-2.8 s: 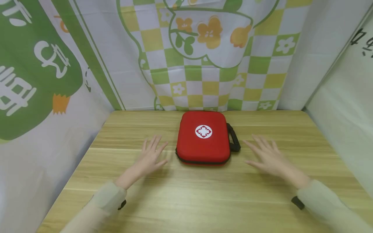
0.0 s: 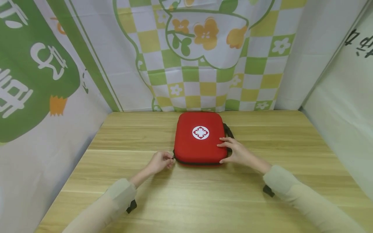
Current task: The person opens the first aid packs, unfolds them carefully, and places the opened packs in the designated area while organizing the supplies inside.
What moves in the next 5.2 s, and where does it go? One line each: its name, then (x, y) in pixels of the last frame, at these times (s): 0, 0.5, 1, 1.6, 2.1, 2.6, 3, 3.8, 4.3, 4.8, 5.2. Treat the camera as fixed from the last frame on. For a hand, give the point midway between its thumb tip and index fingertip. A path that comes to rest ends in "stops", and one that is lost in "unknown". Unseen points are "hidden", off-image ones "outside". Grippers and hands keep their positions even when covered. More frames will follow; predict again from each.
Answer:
red first aid case: (200, 138) (201, 138) (200, 138) (199, 141) (198, 145) (195, 144) (196, 142) (199, 144) stops
left hand: (176, 160) (184, 168) (190, 169) (179, 168) (170, 165) (166, 158) (165, 153) (169, 141) (169, 139) (169, 140) (167, 150)
right hand: (221, 154) (221, 154) (220, 154) (217, 160) (219, 150) (219, 141) (221, 143) (227, 155) (226, 158) (219, 159) (218, 159)

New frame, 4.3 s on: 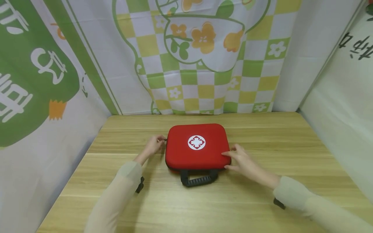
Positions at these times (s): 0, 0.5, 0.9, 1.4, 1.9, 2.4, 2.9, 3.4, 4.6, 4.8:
left hand: (168, 141) (168, 143) (166, 152) (165, 163) (170, 171) (179, 175) (181, 175) (175, 169) unknown
right hand: (225, 160) (218, 160) (217, 160) (217, 161) (217, 161) (217, 161) (218, 157) (219, 138) (226, 147) (227, 152)

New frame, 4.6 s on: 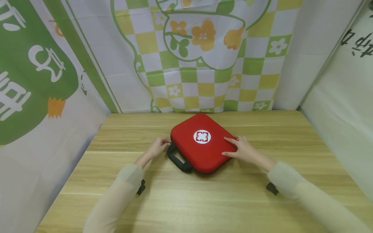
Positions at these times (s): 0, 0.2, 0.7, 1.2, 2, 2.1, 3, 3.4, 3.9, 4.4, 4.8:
right hand: (226, 145) (227, 150) (226, 160) (222, 163) stops

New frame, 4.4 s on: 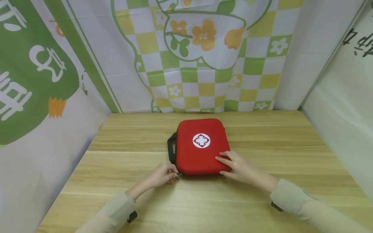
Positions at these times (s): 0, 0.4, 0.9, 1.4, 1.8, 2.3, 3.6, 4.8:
left hand: (180, 175) (174, 166) (170, 153) (171, 144) (172, 141) (172, 142) (185, 170) (208, 181)
right hand: (220, 165) (217, 168) (209, 171) (201, 170) (202, 166) (217, 157) stops

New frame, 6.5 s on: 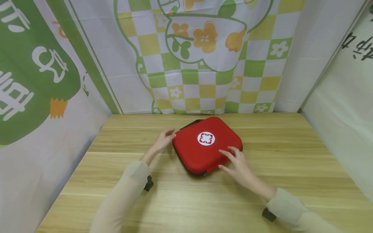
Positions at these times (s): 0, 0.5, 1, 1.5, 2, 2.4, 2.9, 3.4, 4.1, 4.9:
red first aid case: (207, 144) (207, 145) (204, 143) (204, 141) (206, 139) (208, 140) (213, 144) (219, 149) (224, 156) (221, 154)
left hand: (178, 132) (179, 134) (178, 135) (176, 132) (180, 129) (188, 132) (205, 143) (227, 166) (181, 139) (171, 143)
right hand: (221, 158) (218, 161) (216, 159) (219, 156) (221, 151) (223, 144) (236, 135) (261, 137) (276, 142) (282, 143)

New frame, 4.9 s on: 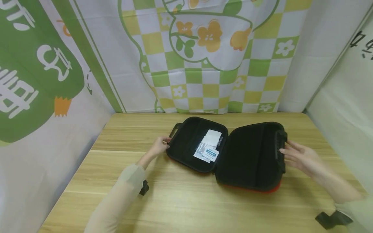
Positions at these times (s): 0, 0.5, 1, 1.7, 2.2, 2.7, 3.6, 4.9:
red first aid case: (224, 154) (221, 152) (214, 152) (208, 156) stops
left hand: (174, 142) (168, 148) (159, 155) (153, 158) (152, 160) (152, 160) (154, 157) (153, 157)

